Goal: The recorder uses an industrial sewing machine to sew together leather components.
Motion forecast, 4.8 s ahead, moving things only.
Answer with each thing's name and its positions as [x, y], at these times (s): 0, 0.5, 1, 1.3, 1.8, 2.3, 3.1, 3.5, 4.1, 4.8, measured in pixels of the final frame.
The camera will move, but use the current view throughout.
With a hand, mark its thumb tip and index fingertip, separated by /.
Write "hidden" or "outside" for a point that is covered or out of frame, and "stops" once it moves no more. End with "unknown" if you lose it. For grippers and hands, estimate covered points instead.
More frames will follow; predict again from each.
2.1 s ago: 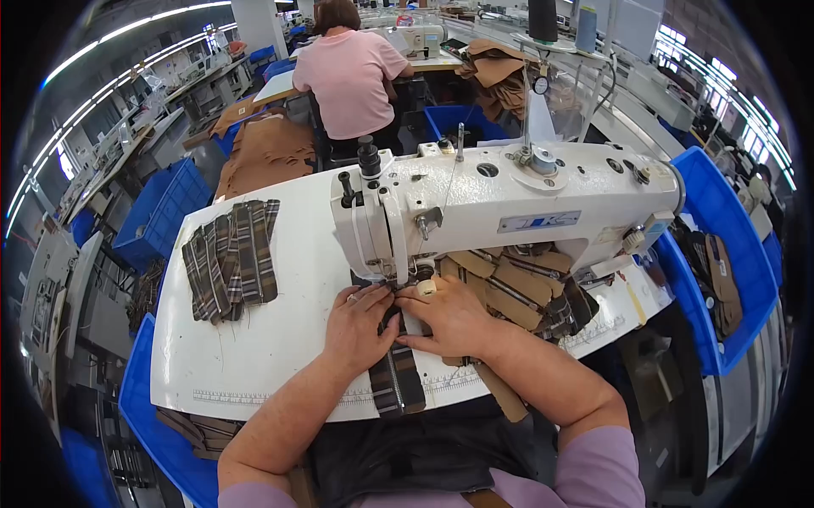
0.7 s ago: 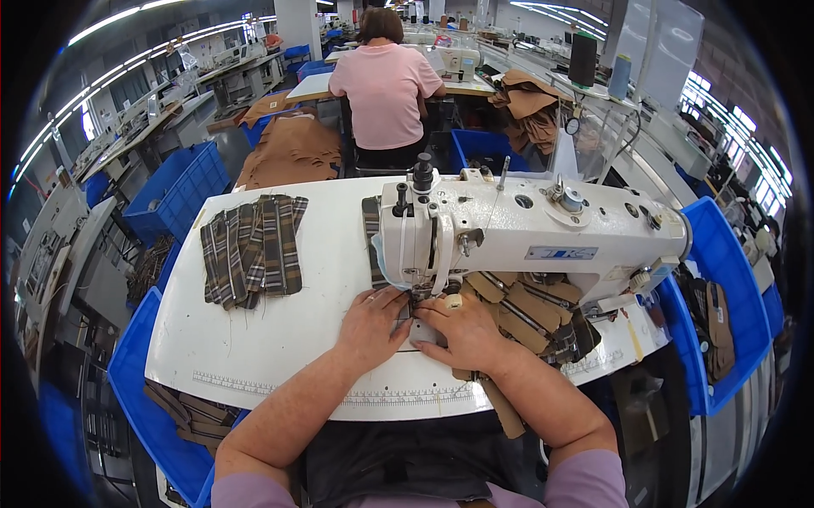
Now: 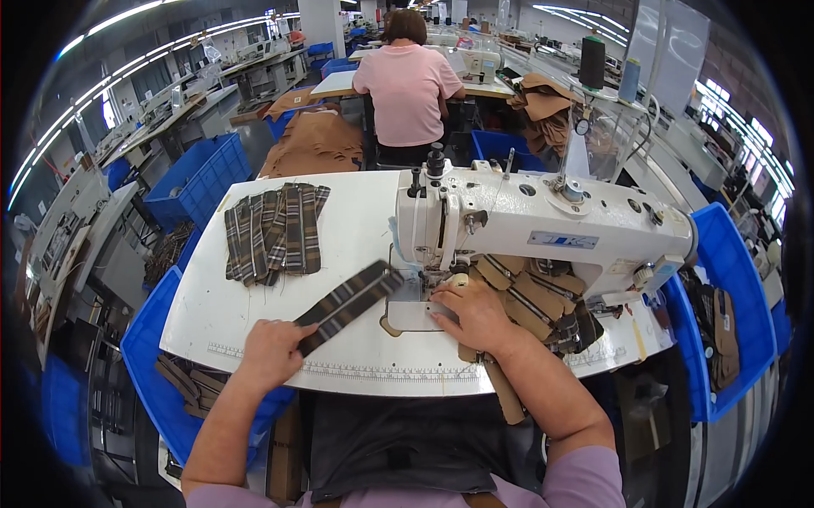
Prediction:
plaid fabric zipper strip: [346, 304] [371, 362] [394, 353] [407, 356] [411, 351] [413, 328] [413, 283] [410, 271] [393, 228] [288, 232]
left hand: [297, 353]/[310, 331] [408, 367]/[402, 327] [418, 328]/[415, 299] [424, 329]/[418, 297] [420, 327]/[419, 294] [420, 328]/[416, 299] [417, 316]/[416, 298] [417, 307]/[420, 287] [396, 289]/[402, 278] [320, 286]/[326, 274]

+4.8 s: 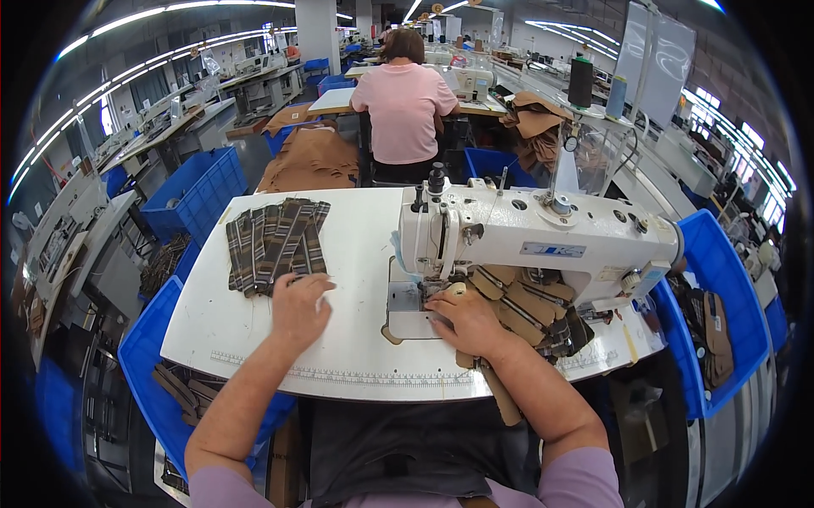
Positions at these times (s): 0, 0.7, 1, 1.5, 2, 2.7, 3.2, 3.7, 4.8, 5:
dark sewing thread: hidden [437, 288] [442, 295] [423, 357] [428, 308] [428, 285] [427, 287] [454, 316] [462, 336] [436, 323]
left hand: [322, 297]/[328, 286] [431, 285]/[432, 283] [432, 306]/[434, 305] [420, 408]/[419, 403] [414, 329]/[419, 324] [422, 280]/[414, 285] [405, 287]/[409, 283] [437, 315]/[438, 305] [449, 357]/[463, 346] [422, 321]/[429, 316]
right hand: [437, 323]/[432, 308] [435, 325]/[434, 310] [438, 324]/[436, 309] [433, 318]/[431, 312] [423, 313]/[408, 314] [430, 286]/[429, 286] [437, 287]/[435, 292] [488, 303]/[493, 304] [449, 341]/[447, 340] [444, 329]/[440, 330]

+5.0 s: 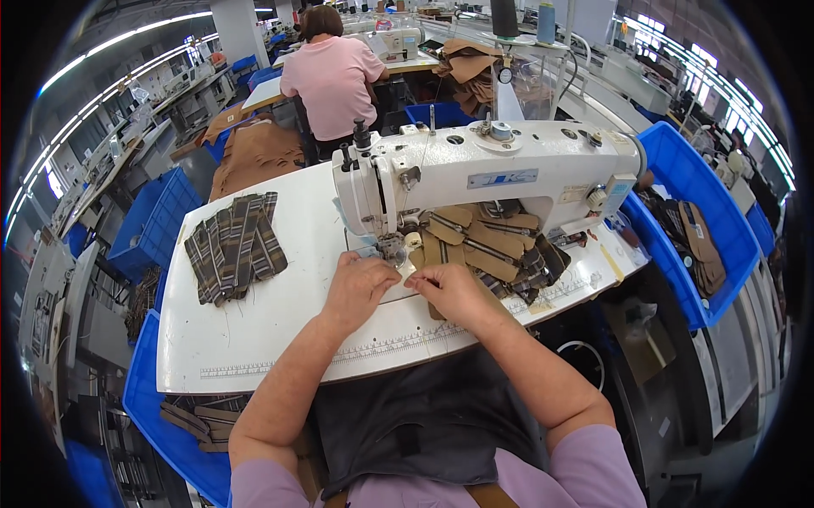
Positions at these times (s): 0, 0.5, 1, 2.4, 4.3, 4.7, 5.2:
black thread snips: [570, 237] [570, 237] [570, 237] [586, 276] [593, 250] stops
dark sewing thread: [404, 279] [440, 295] [381, 337] [388, 341] [429, 338] [425, 312] [435, 325]
left hand: [391, 281]/[397, 275] [399, 305]/[399, 305] [379, 343]/[375, 340] [384, 345]/[382, 343] [431, 377]/[434, 365] [417, 361]/[423, 358] [435, 337]/[439, 329]
right hand: [414, 284]/[410, 286] [485, 296]/[485, 294] [609, 235]/[610, 233] [589, 286]/[594, 280] [592, 250]/[594, 247] stops

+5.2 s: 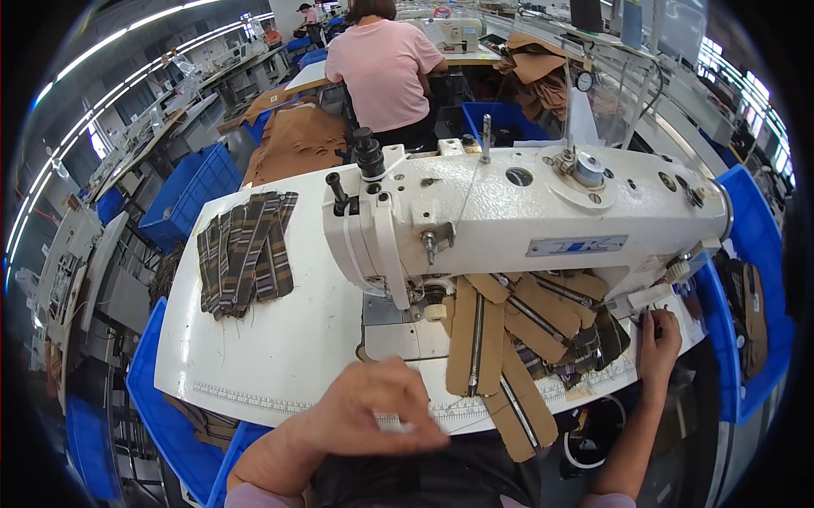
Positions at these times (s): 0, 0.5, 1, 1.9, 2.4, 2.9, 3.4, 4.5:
dark sewing thread: [439, 425] [396, 298] [392, 298] [394, 298] [395, 297] [399, 292] [410, 292] [455, 344]
left hand: [436, 439]/[442, 434] [391, 301]/[387, 297] [383, 299]/[383, 298] [385, 300]/[386, 303] [388, 299]/[386, 301] [393, 294]/[390, 299] [401, 291]/[394, 300] [439, 353]/[447, 344]
right hand: [650, 317]/[651, 320] [647, 314]/[648, 316] [646, 312]/[647, 316] [647, 313]/[648, 315] [647, 313]/[648, 316] [545, 338]/[550, 322] [418, 300]/[433, 301] [464, 359]/[469, 353]

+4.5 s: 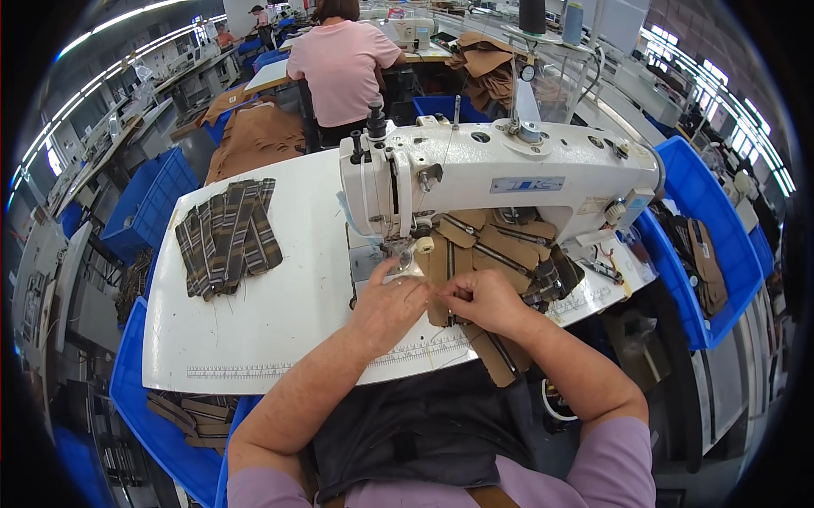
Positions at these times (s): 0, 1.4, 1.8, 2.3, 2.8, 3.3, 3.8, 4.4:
small blue needle threader: hidden hidden [610, 234] [630, 250] [411, 280] [399, 270] [404, 251] [409, 251]
dark sewing thread: [435, 292] [391, 308] [389, 303] [411, 304] [388, 267] [384, 264] [385, 258] [388, 258]
left hand: [422, 303]/[428, 293] [386, 314]/[384, 309] [381, 306]/[381, 304] [402, 316]/[404, 314] [382, 272]/[384, 264] [376, 273]/[377, 263] [375, 262]/[379, 255] [383, 261]/[383, 255]
right hand: [445, 304]/[448, 300] [617, 244]/[622, 248] [610, 238]/[615, 242] [633, 251]/[636, 254] [415, 281]/[422, 271] [402, 276]/[409, 272] [412, 257]/[419, 249] [417, 255]/[419, 240]

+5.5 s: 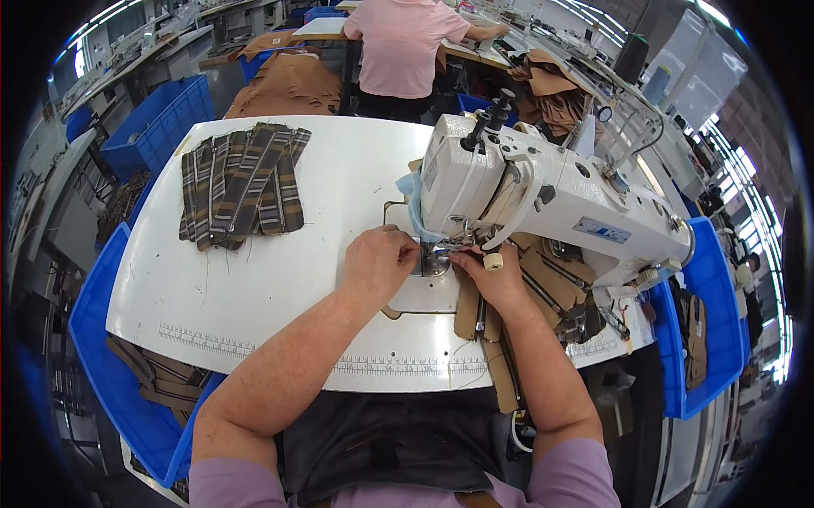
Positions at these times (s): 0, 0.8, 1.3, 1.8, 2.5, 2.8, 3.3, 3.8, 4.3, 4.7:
small blue needle threader: [445, 253] [444, 252] [444, 252] [504, 254] [525, 292] [633, 309] [626, 291] hidden hidden hidden
left hand: [410, 254]/[410, 249] [412, 256]/[413, 251] [418, 259]/[417, 251] [406, 253]/[410, 253] [434, 306]/[426, 306] [437, 339]/[436, 334] [420, 297]/[427, 285] [431, 299]/[429, 286] [350, 287]/[351, 253] [406, 271]/[405, 250]
right hand: [452, 258]/[457, 246] [449, 259]/[461, 246] [450, 260]/[459, 247] [514, 259]/[516, 255] [530, 302]/[534, 293] [633, 314]/[637, 311] [628, 296]/[629, 293] [609, 317]/[610, 311] [463, 340]/[470, 311] [447, 308]/[455, 276]

